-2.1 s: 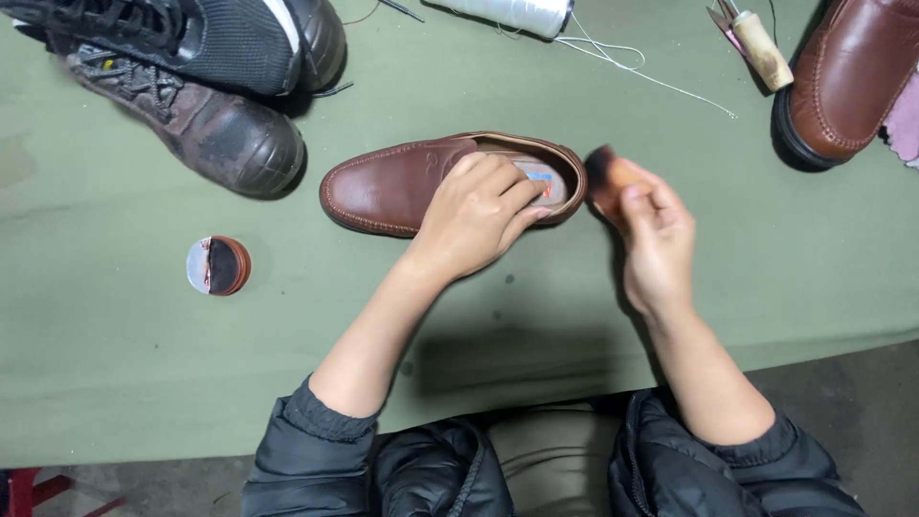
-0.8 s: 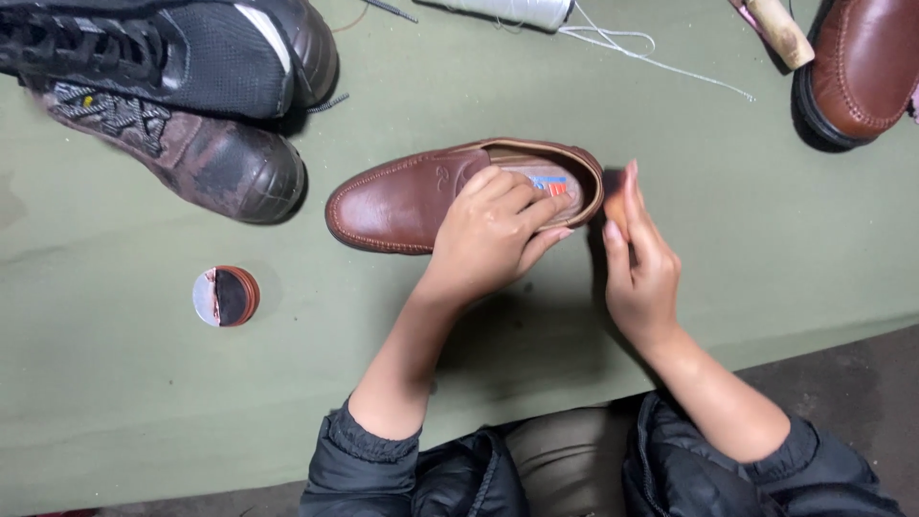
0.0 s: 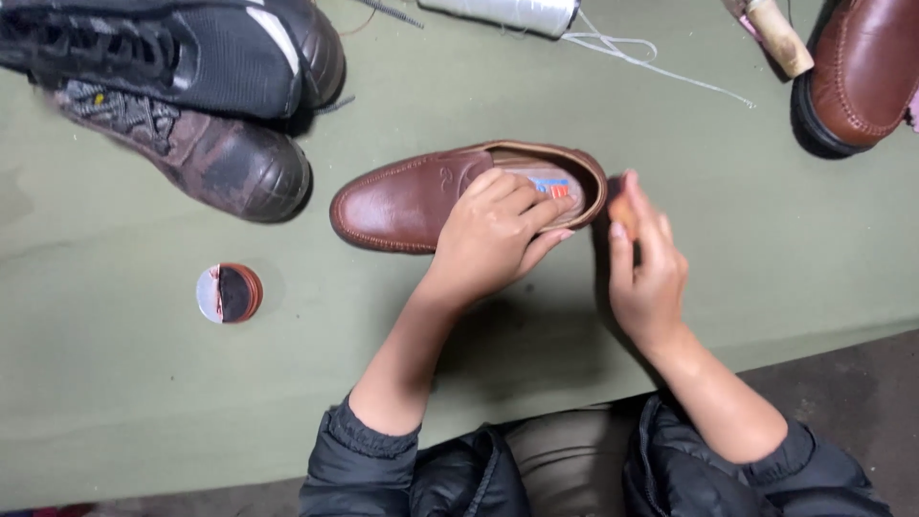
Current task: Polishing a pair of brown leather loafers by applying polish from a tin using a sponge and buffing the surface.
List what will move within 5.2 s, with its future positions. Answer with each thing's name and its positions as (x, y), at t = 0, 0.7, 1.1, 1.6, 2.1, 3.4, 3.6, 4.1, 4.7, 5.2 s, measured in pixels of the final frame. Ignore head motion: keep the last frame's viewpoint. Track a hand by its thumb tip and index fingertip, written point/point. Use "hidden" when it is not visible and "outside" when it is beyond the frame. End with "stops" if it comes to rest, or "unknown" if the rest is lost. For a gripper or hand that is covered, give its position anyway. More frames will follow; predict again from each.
right hand: (620, 225)/(631, 183) (613, 228)/(625, 196) (621, 221)/(635, 194) (612, 226)/(627, 204) (613, 238)/(621, 214) (613, 224)/(624, 203) (614, 223)/(623, 199) (610, 222)/(624, 188) stops

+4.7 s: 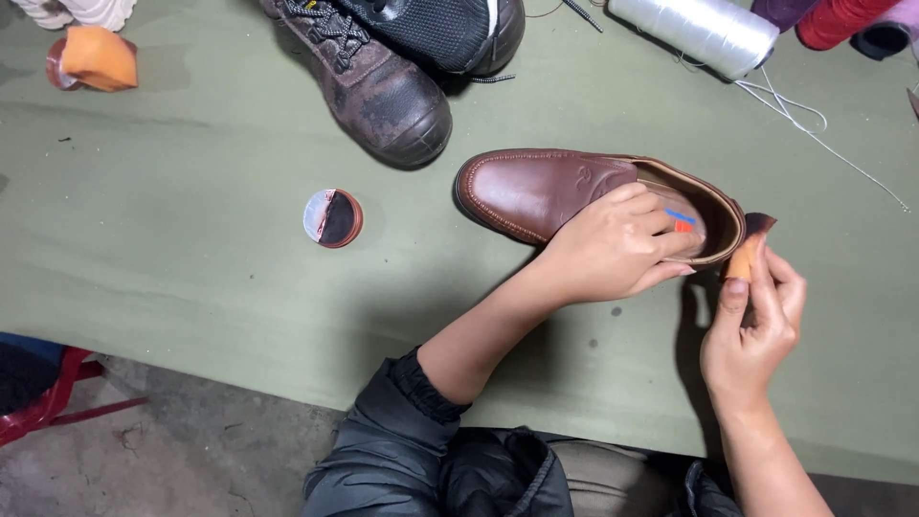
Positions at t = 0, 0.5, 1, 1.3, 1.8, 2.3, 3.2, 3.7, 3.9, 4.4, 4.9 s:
orange polish-stained sponge: (748, 248) (749, 248) (748, 246) (750, 247) (753, 250) (764, 244) (731, 263) (743, 251) (743, 252) (749, 249) (740, 253)
right hand: (739, 283)/(759, 241) (730, 282)/(759, 246) (730, 279)/(758, 243) (727, 276)/(760, 242) (735, 268)/(759, 241) (759, 259)/(770, 230) (738, 258)/(753, 256) (755, 242)/(765, 235) (759, 259)/(773, 240) (767, 282)/(765, 245) (737, 268)/(759, 249)

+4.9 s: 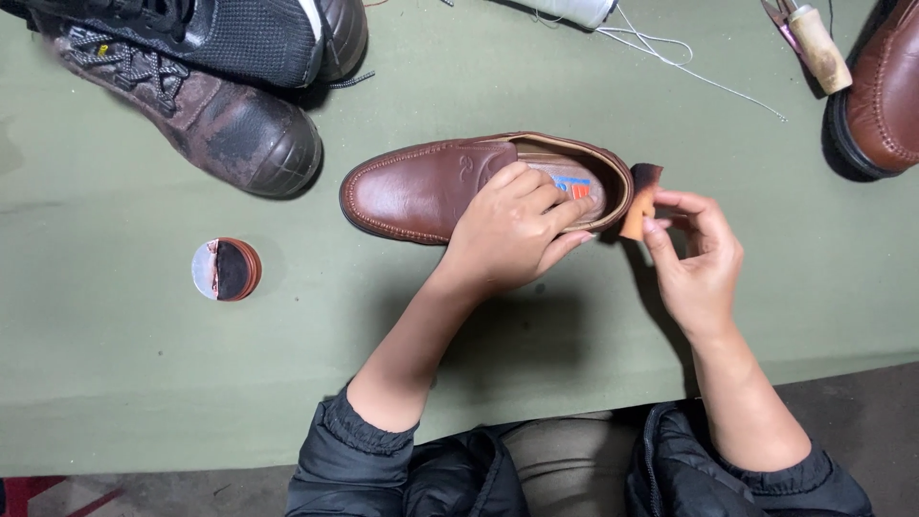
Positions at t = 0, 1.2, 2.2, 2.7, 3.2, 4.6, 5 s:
orange polish-stained sponge: (640, 203) (650, 207) (621, 204) (653, 197) (657, 174) (551, 267) (433, 266)
round shoe polish tin: (227, 269) (227, 269) (227, 269) (227, 269) (227, 269) (230, 268) (351, 267)
left hand: (592, 234)/(586, 206) (592, 233)/(585, 205) (589, 236)/(574, 212) (583, 238)/(554, 222) (584, 238)/(553, 222) (269, 283)/(161, 255) (365, 268)/(288, 248)
right hand: (641, 219)/(656, 195) (655, 228)/(659, 190) (635, 245)/(610, 220) (707, 243)/(659, 209) (713, 226)/(660, 183) (572, 279)/(563, 248) (496, 294)/(446, 266)

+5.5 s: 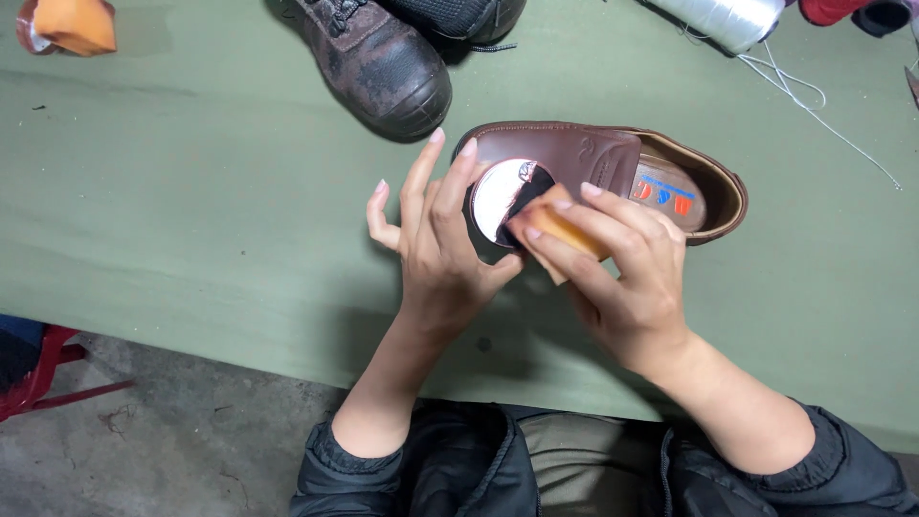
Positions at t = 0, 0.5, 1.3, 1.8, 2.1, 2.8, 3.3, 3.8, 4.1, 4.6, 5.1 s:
orange polish-stained sponge: (554, 228) (541, 233) (543, 232) (543, 235) (549, 229) (551, 227) (547, 231) (538, 243) (540, 231) (553, 233) (582, 209)
round shoe polish tin: (513, 203) (511, 208) (511, 210) (512, 214) (511, 216) (515, 217) (510, 219) (512, 219) (511, 223) (517, 228) (501, 226)
left hand: (503, 221)/(468, 160) (509, 222)/(469, 161) (509, 230)/(469, 166) (514, 232)/(470, 169) (517, 230)/(470, 172) (520, 234)/(471, 174) (506, 239)/(467, 180) (508, 244)/(468, 174) (527, 240)/(462, 180) (536, 248)/(472, 187) (523, 244)/(452, 186)
right hand: (557, 245)/(532, 233) (546, 240)/(506, 229) (546, 231)/(519, 237) (538, 234)/(510, 235) (546, 230)/(523, 234) (547, 233)/(529, 232) (549, 237)/(538, 216) (540, 241)/(531, 248) (549, 238)/(553, 222) (549, 233)/(565, 223) (607, 201)/(600, 210)

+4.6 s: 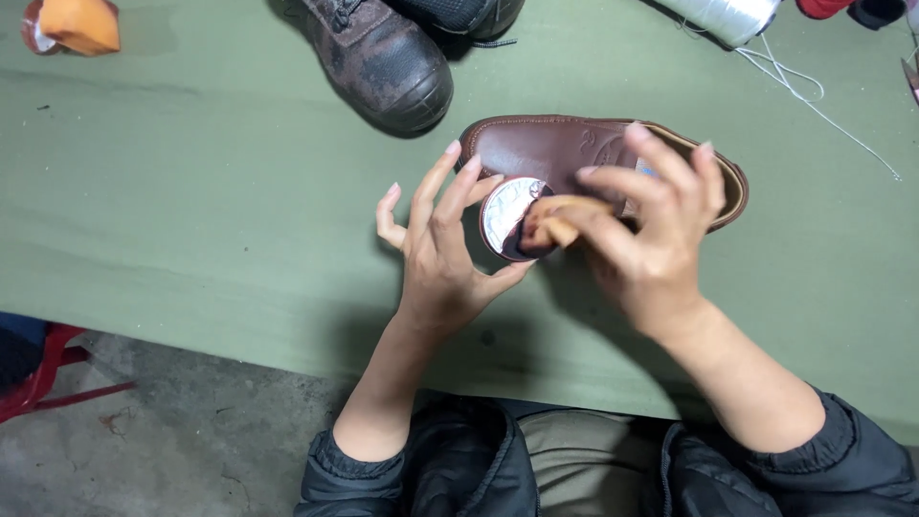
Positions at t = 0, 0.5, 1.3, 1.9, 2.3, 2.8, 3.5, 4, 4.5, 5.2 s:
orange polish-stained sponge: (557, 223) (585, 198) (772, 194) (816, 206) (807, 181) (766, 193) (743, 222) (748, 213) (746, 203) (813, 204)
round shoe polish tin: (521, 218) (504, 218) (344, 166) stops
brown leather loafer: (605, 171) (605, 171) (605, 171) (605, 171) (616, 156) stops
left hand: (540, 238)/(477, 177) (527, 235)/(457, 176) (376, 192)/(271, 140) (670, 242)/(665, 203) (659, 177)/(646, 214) (667, 231)/(667, 153) (647, 191)/(648, 126) stops
right hand: (553, 222)/(568, 213) (610, 189)/(603, 199) (806, 203)/(798, 182) (827, 217)/(842, 183) (810, 198)/(818, 170) (762, 212)/(770, 176) (775, 269)/(746, 228) (772, 263)/(751, 223) (766, 247)/(753, 216) (839, 225)/(828, 197)

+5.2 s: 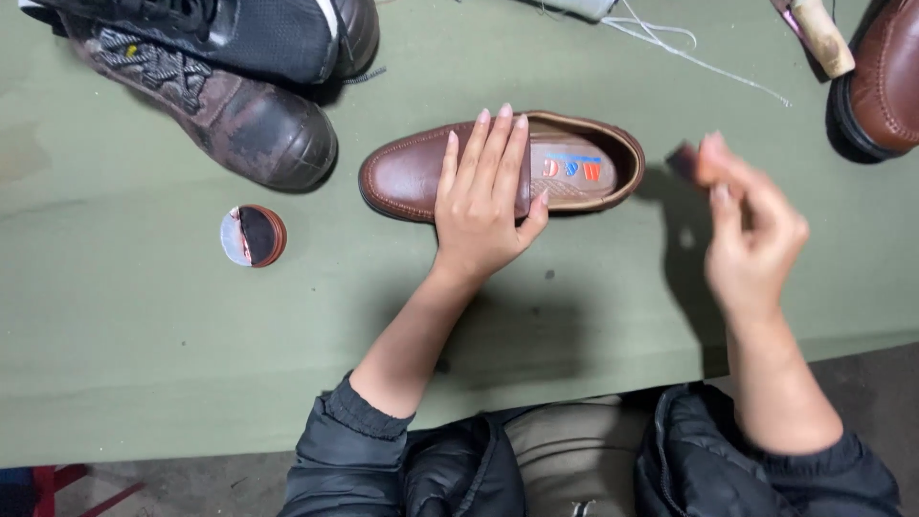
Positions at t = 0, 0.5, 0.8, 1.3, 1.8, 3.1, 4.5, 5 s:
orange polish-stained sponge: (695, 165) (668, 187) (617, 152) (662, 145) (671, 191) (626, 141) (640, 162) (684, 236)
left hand: (539, 186)/(523, 122) (541, 188)/(524, 126) (540, 187)/(523, 125) (541, 188)/(524, 123) (543, 192)/(523, 122) (539, 188)/(521, 124) (542, 190)/(519, 121) (542, 249)/(503, 121)
right hand: (723, 181)/(707, 155) (704, 193)/(683, 174) (666, 161)/(629, 144) (706, 158)/(672, 137) (711, 208)/(681, 186) (678, 175)/(625, 147) (655, 217)/(637, 170) (703, 248)/(708, 212)

